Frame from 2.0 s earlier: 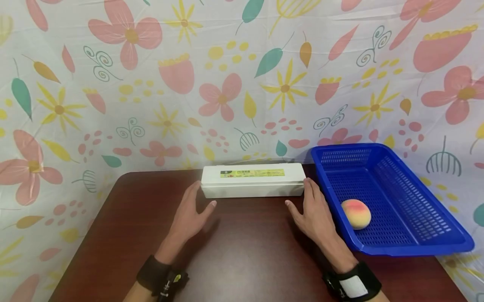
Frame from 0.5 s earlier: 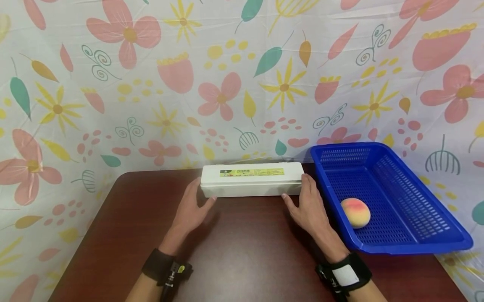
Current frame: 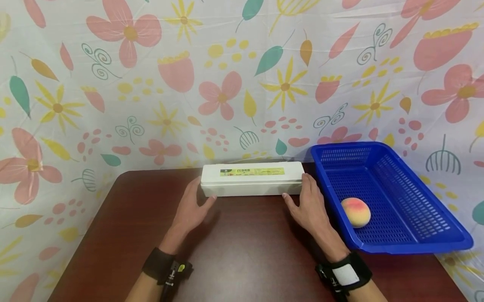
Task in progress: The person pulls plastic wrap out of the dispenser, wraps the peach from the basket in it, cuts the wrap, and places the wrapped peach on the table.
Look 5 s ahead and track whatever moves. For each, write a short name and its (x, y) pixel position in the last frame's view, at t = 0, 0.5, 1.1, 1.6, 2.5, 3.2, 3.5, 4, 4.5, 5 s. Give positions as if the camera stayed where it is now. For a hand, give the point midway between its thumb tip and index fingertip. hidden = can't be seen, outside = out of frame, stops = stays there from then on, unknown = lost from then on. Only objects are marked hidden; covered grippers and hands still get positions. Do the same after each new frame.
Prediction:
left hand: (216, 186) (215, 185) (215, 182) (214, 180) (214, 176) (213, 175) (213, 174) (213, 172) stops
right hand: (302, 184) (303, 183) (303, 179) (304, 177) (309, 172) (309, 170) (310, 170) (310, 168) stops

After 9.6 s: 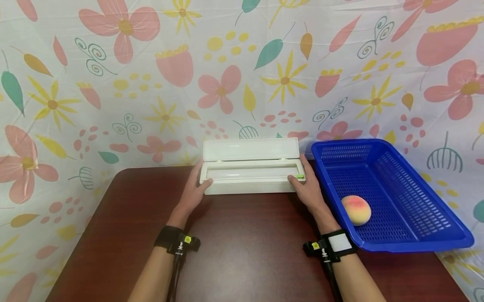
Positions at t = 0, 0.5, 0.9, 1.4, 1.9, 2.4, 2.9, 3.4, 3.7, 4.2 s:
left hand: (213, 169) (213, 169) (213, 169) (212, 170) (213, 170) (212, 170) (214, 170) (220, 178) stops
right hand: (304, 165) (299, 170) (300, 171) (302, 173) (301, 174) (302, 173) (304, 174) (304, 172) (305, 171) (308, 168)

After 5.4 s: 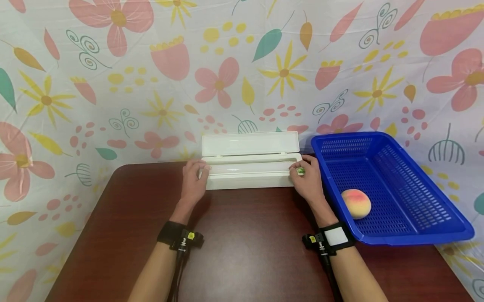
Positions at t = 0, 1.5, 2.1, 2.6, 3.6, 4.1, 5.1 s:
right hand: (300, 169) (302, 165) (301, 163) (301, 162) (302, 160) stops

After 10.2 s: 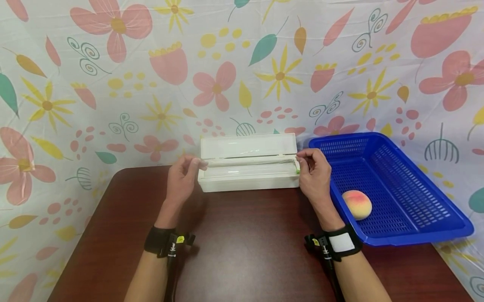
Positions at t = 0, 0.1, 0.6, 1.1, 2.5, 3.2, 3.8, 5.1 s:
left hand: (207, 162) (207, 162) (206, 161) (206, 160) (203, 160) (202, 159) (200, 159) (197, 159)
right hand: (307, 157) (307, 157) (309, 156) (309, 155) (311, 154) (312, 152) (314, 152) (319, 152)

